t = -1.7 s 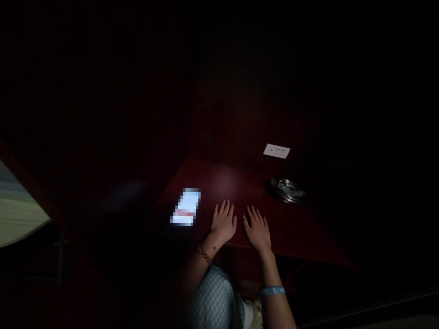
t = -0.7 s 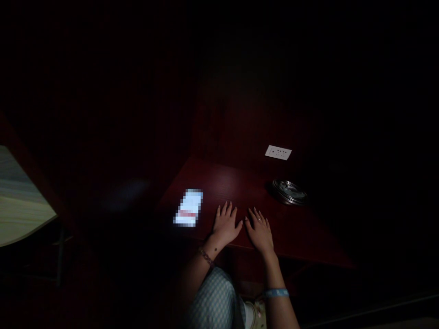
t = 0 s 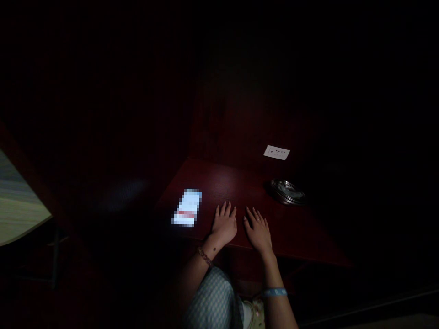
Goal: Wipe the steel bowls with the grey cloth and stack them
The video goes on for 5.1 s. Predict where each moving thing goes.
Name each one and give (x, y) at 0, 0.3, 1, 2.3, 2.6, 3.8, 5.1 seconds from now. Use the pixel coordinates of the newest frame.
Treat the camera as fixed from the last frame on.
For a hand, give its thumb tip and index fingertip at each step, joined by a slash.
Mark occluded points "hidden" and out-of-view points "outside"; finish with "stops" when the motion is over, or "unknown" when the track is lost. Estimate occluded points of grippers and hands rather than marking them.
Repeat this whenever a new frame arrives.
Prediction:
left hand: (235, 218)/(235, 207) (235, 217)/(236, 208) (226, 232)/(233, 223) (199, 225)/(187, 201) stops
right hand: (245, 218)/(246, 207) (245, 218)/(246, 208) (245, 218)/(246, 209) (246, 218)/(247, 210) (247, 217)/(247, 211) (208, 205)/(200, 205) (204, 208)/(196, 207)

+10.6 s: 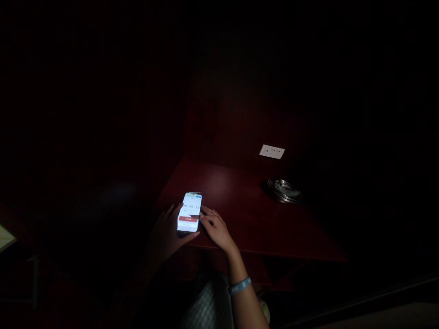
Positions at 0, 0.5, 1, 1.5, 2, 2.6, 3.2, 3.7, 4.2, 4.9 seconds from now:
right hand: (199, 214)/(191, 216) (199, 214)/(192, 216) (213, 204)/(209, 196) (203, 210)/(193, 220) stops

